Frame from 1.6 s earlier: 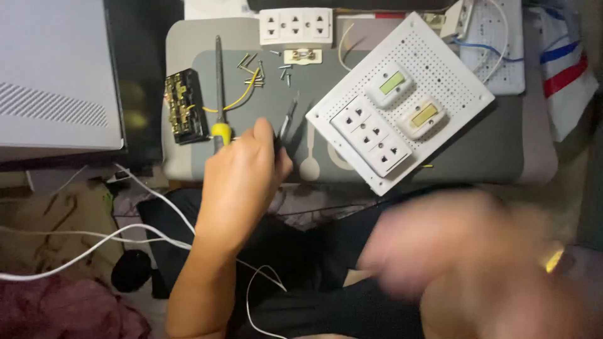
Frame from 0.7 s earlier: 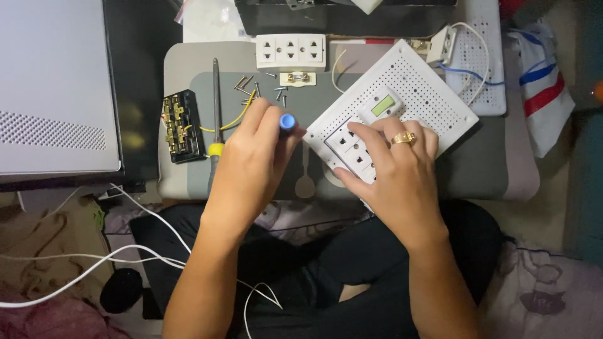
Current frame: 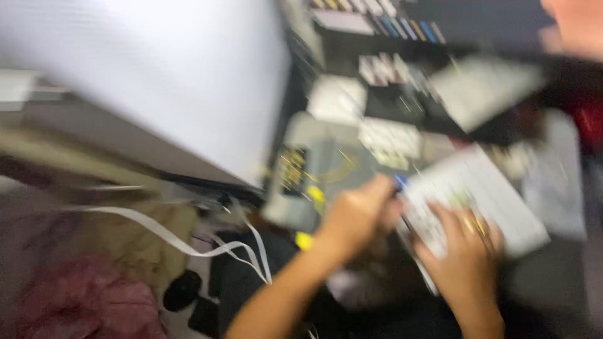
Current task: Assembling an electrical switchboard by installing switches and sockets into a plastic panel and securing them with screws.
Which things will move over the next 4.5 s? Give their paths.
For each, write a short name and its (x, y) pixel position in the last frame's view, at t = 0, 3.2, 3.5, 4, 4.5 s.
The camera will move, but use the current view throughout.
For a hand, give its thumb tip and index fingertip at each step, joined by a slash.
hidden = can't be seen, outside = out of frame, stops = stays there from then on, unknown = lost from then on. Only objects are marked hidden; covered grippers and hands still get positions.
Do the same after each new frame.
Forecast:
small black screwdriver with blue cap: (399, 186) hidden (358, 221) (361, 188) (408, 206)
right hand: (414, 237)/(427, 208) (410, 228)/(427, 202) (409, 226)/(432, 200) (428, 242)/(442, 206) (430, 253)/(440, 210)

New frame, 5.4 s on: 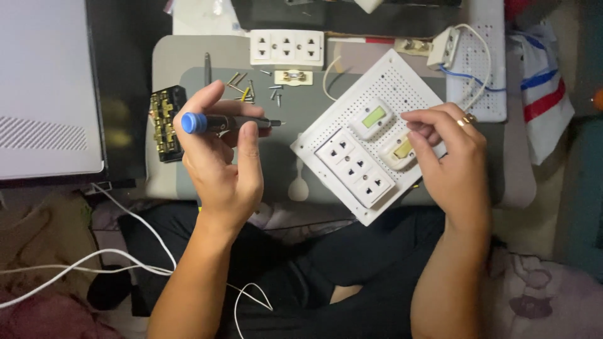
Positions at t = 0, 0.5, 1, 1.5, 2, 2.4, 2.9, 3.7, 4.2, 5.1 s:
white perforated switchboard panel with switches and socket: (379, 136) (376, 136) (374, 136) (378, 137) (383, 133) (383, 135) (384, 152) (424, 160) (512, 201) (459, 233)
small black screwdriver with blue cap: (229, 122) (251, 121) (168, 106) (246, 141) (257, 144) (255, 147) (250, 151) stops
cream fuse holder with blue and white wires: (444, 48) (444, 48) (444, 48) (444, 48) (444, 48) (444, 48) (444, 48) (444, 48) (448, 38) (189, 184)
left hand: (246, 123)/(218, 90) (259, 131)/(247, 103) (186, 113)/(160, 78) (242, 166)/(242, 124) (252, 171)/(253, 131) (262, 162)/(254, 129) (319, 160)/(302, 154) (335, 173)/(343, 156) (428, 59)/(455, 41) (227, 184)/(253, 163)
right hand: (415, 130)/(406, 119) (332, 182)/(358, 119) (338, 180)/(360, 112) (331, 186)/(365, 111) (347, 195)/(399, 99) (342, 192)/(391, 109) (388, 189)/(439, 121) (485, 151)/(545, 98) outside/(586, 138) (547, 211)/(546, 148)

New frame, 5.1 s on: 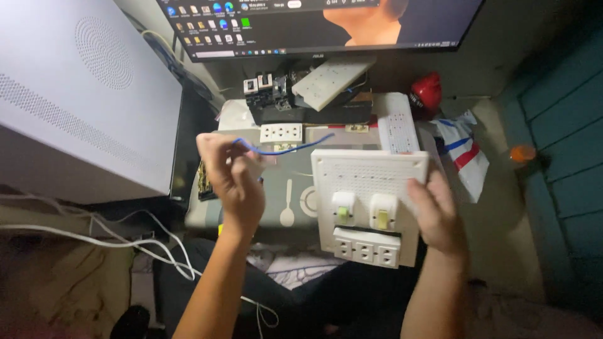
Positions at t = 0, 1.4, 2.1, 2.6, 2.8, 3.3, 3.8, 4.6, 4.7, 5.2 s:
white perforated switchboard panel with switches and socket: (369, 206) (336, 195) (336, 195) (337, 198) (335, 199) (332, 193) stops
cream fuse holder with blue and white wires: (231, 153) (289, 150) (294, 155) (294, 163) (292, 166) (302, 168) (322, 175) stops
left hand: (244, 152)/(254, 151) (290, 143)/(289, 141) (295, 153)/(294, 149) (292, 168)/(295, 157) (292, 171)/(291, 157) (305, 173)/(297, 168) (322, 180)/(323, 163) (281, 197)/(282, 191) (279, 198)/(281, 194) (263, 209)/(257, 211)
right hand: (405, 184)/(402, 157) (328, 164)/(323, 168) (329, 169)/(329, 169) (327, 176)/(324, 165) (326, 178)/(327, 169) (327, 179)/(331, 169) (333, 173)/(330, 169) (327, 178)/(329, 172) (328, 178)/(328, 172) (333, 175)/(326, 171)

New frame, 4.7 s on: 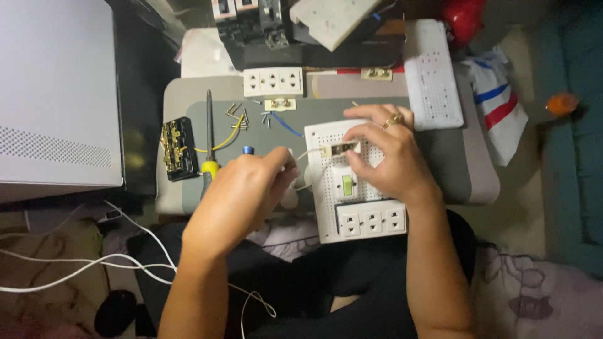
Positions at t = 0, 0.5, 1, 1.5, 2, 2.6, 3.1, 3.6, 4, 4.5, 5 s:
cream fuse holder with blue and white wires: (341, 149) (342, 151) (352, 141) (358, 138) (361, 144) (362, 147) (375, 154) (364, 151) (350, 151) stops
left hand: (280, 185)/(283, 179) (262, 212)/(253, 213) (307, 151)/(318, 145) (325, 152)/(332, 152) (319, 162)/(317, 162) (324, 162)/(319, 160) (334, 152)/(330, 153) (339, 151)/(335, 149) (325, 160)/(329, 144) (336, 161)/(334, 154) (336, 160)/(335, 152)
right hand: (346, 154)/(346, 145) (355, 151)/(343, 145) (342, 152)/(341, 136) (347, 151)/(342, 132) (350, 152)/(344, 137) (347, 152)/(347, 135) (349, 153)/(348, 132) (344, 155)/(343, 134) (351, 159)/(347, 145) (349, 160)/(353, 148) (350, 158)/(353, 148)

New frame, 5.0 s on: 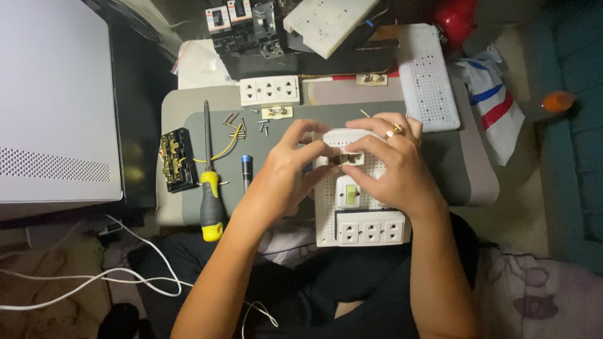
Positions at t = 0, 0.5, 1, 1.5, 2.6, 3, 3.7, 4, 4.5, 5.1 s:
small black screwdriver with blue cap: (247, 177) (244, 184) (241, 189) (207, 127) (213, 129) (216, 131) (203, 133) (195, 133) (214, 120) (233, 112)
left hand: (333, 167)/(332, 159) (254, 141)/(269, 129) (243, 170)/(233, 158) (220, 126)/(206, 108) (208, 121)/(197, 110) (203, 120)/(185, 110) (183, 112)/(157, 96) (162, 105)/(158, 95) (168, 87)/(193, 94) (218, 92)/(220, 96)

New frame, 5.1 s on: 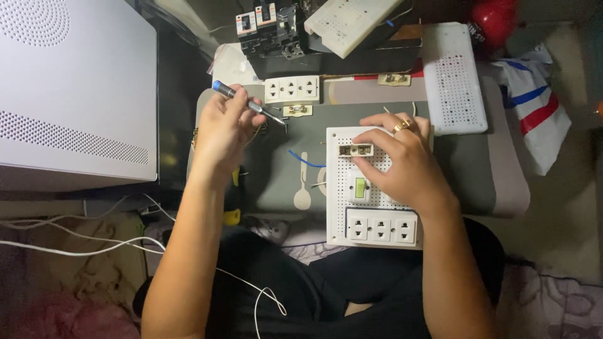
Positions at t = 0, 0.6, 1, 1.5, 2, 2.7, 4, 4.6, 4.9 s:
white perforated switchboard panel with switches and socket: (376, 186) (377, 188) (377, 187) (378, 184) (369, 184) (329, 172) stops
small black screwdriver with blue cap: (250, 104) (247, 90) (283, 114) (286, 111) (305, 125) (301, 140) (274, 134) (274, 135) (278, 136)
cream fuse holder with blue and white wires: (355, 150) (356, 151) (355, 151) (357, 150) (348, 153) (314, 146) stops
left hand: (241, 86)/(244, 91) (255, 86)/(246, 81) (284, 125)/(271, 123) (290, 121)/(281, 121) (325, 132)/(328, 125) (306, 147)/(300, 138) (291, 135)/(281, 128) (291, 133)/(284, 129) (295, 136)/(286, 131)
right hand: (358, 157)/(357, 146) (357, 158)/(358, 147) (357, 159)/(358, 147) (358, 159)/(358, 147) (350, 162)/(353, 149) (317, 151)/(317, 142) (305, 152)/(311, 144) stops

